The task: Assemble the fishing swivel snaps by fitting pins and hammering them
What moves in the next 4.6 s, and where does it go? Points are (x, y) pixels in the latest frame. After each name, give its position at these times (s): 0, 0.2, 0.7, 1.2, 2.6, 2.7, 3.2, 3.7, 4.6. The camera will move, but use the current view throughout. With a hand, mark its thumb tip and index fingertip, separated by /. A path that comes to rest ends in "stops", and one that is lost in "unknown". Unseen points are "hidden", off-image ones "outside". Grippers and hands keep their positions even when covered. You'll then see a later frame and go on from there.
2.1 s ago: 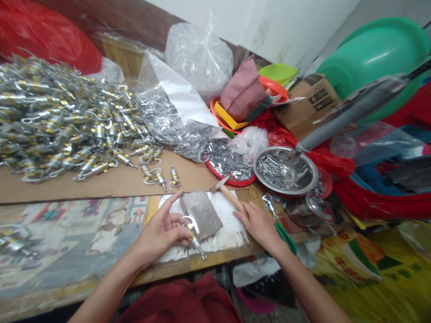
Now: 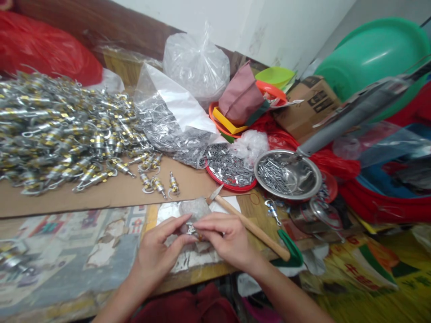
small hammer with wooden handle: (245, 221) (245, 221) (245, 221) (245, 221) (245, 221) (245, 221) (243, 222) (255, 235) (248, 234)
silver and brass swivel snap: (192, 231) (193, 233) (197, 238) (198, 245) (191, 245) (191, 244) (191, 245) (191, 245) (188, 242)
left hand: (192, 234)/(194, 215) (191, 234)/(195, 217) (194, 237)/(196, 236) (195, 241)/(198, 244) (188, 237)/(181, 199) (188, 238)/(181, 199) (188, 239)/(181, 201) (188, 239)/(181, 200) (184, 237)/(183, 238)
right hand: (199, 231)/(189, 230) (202, 229)/(191, 226) (208, 246)/(202, 230) (212, 245)/(199, 245) (203, 231)/(189, 233) (198, 235)/(187, 239) (226, 209)/(220, 200) (251, 246)/(241, 223) (220, 235)/(219, 210)

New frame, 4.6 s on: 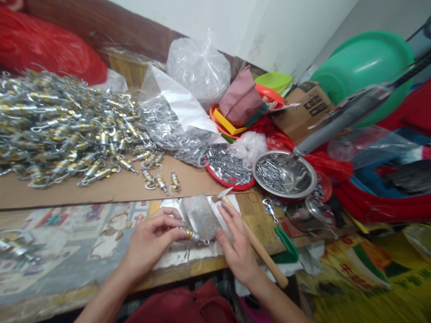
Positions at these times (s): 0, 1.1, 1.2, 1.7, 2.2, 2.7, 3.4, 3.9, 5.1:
silver and brass swivel snap: (191, 234) (199, 222) (200, 223) (201, 226) (196, 222) (201, 228) (195, 227) (195, 233) (194, 233)
left hand: (186, 229)/(185, 230) (191, 219)/(197, 219) (191, 220)/(198, 220) (192, 222)/(198, 224) (191, 224)/(192, 203) (195, 222)/(198, 223) (203, 235)/(195, 209) (198, 231)/(189, 210) (193, 233)/(184, 212)
right hand: (221, 229)/(220, 205) (236, 172)/(231, 170) (237, 172)/(232, 170) (229, 173)/(226, 174) (202, 217)/(195, 212) (205, 236)/(205, 219) (205, 237)/(198, 230) (228, 175)/(223, 167) (235, 214)/(237, 200)

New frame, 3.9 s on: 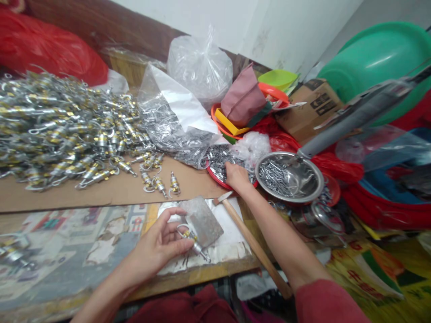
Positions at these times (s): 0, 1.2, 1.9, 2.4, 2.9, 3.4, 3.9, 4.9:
small hammer with wooden handle: (246, 234) (244, 231) (243, 257) (252, 242) (238, 249) (242, 229) (251, 235) (251, 235)
silver and brass swivel snap: (193, 240) (191, 241) (190, 241) (171, 243) (188, 239) (121, 236) (45, 233) (45, 233)
silver and brass swivel snap: (102, 175) (102, 175) (102, 175) (102, 175) (102, 175) (102, 175) (127, 191) (191, 230)
left hand: (194, 239)/(187, 216) (190, 241)/(181, 218) (192, 242)/(181, 218) (167, 243)/(158, 218) (185, 240)/(175, 215) unknown
right hand: (229, 177)/(223, 168) (235, 219)/(237, 204) (247, 267)/(230, 242) (249, 239)/(245, 217) (242, 250)/(231, 229) (240, 223)/(238, 216) (217, 171)/(219, 161) (203, 227)/(193, 236)

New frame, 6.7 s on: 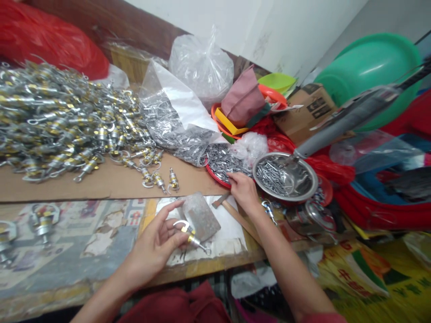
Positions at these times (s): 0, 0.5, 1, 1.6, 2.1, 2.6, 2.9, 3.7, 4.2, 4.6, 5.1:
small hammer with wooden handle: (249, 229) (249, 229) (249, 229) (249, 229) (249, 229) (245, 245) (245, 227) stops
left hand: (190, 229)/(184, 204) (186, 229)/(181, 195) (187, 230)/(182, 195) (187, 230)/(183, 196) (188, 230)/(183, 197) (189, 230)/(181, 196) (188, 232)/(186, 205) (186, 233)/(194, 232) (187, 232)/(189, 213) (188, 232)/(193, 234) (186, 229)/(189, 238)
right hand: (230, 182)/(223, 178) (234, 176)/(229, 174) (196, 222)/(190, 228) (187, 252)/(182, 248) (245, 226)/(244, 221) (245, 251)/(224, 232) (236, 226)/(230, 210) (234, 174)/(230, 172) (198, 219)/(197, 217) (195, 239)/(197, 221) (203, 239)/(186, 239)

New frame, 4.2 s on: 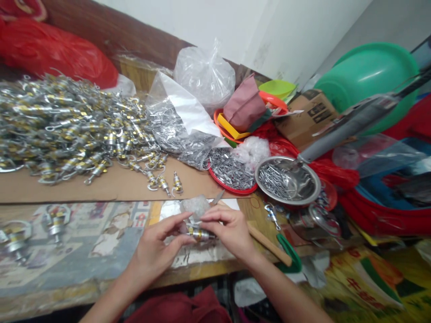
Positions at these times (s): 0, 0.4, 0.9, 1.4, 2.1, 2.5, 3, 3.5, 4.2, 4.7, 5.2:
small hammer with wooden handle: (251, 230) (251, 230) (251, 230) (251, 230) (251, 230) (251, 230) (251, 230) (244, 227) (245, 244) (244, 220) (240, 211)
silver and brass swivel snap: (198, 232) (199, 234) (194, 237) (193, 245) (191, 240) (193, 237) (194, 239) (194, 238) (193, 239) (194, 239) (197, 237)
left hand: (191, 234)/(192, 215) (192, 233)/(196, 235) (190, 230)/(193, 239) (192, 237)/(194, 243) (193, 231)/(189, 204) (192, 231)/(188, 202) (193, 231)/(189, 202) (193, 231)/(189, 202) (192, 232)/(186, 200) (191, 232)/(192, 231) (191, 237)/(199, 234)
right hand: (202, 221)/(201, 219) (199, 240)/(201, 222) (206, 241)/(190, 240) (203, 248)/(192, 245) (230, 181)/(225, 175) (230, 184)/(226, 182) (201, 232)/(188, 230) (232, 224)/(224, 209) (246, 248)/(226, 231) (235, 207)/(231, 200) (240, 175)/(234, 173)

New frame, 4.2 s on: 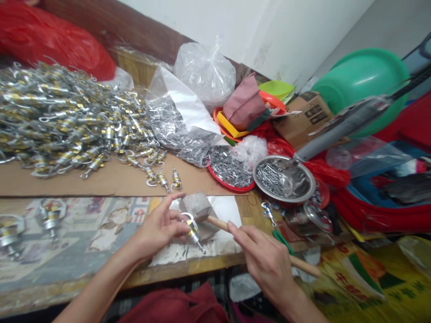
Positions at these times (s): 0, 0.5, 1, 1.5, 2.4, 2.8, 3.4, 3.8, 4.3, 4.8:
small hammer with wooden handle: (246, 236) (243, 215) (240, 205) stops
silver and brass swivel snap: (193, 233) (194, 233) (196, 232) (193, 229) (196, 235) (187, 240) (194, 232) (194, 231) (193, 228) (195, 233)
left hand: (192, 226)/(186, 196) (191, 227)/(192, 226) (191, 231)/(198, 229) (192, 229)/(194, 208) (192, 233)/(195, 241) (187, 250)/(181, 222) (195, 233)/(183, 210) stops
right hand: (245, 242)/(226, 225) (234, 203)/(229, 197) (239, 172)/(233, 170) (201, 224)/(193, 216) (214, 241)/(200, 238) (197, 252)/(190, 245) (230, 174)/(225, 172) (207, 210)/(205, 210) (201, 237)/(195, 239) (231, 210)/(225, 203)

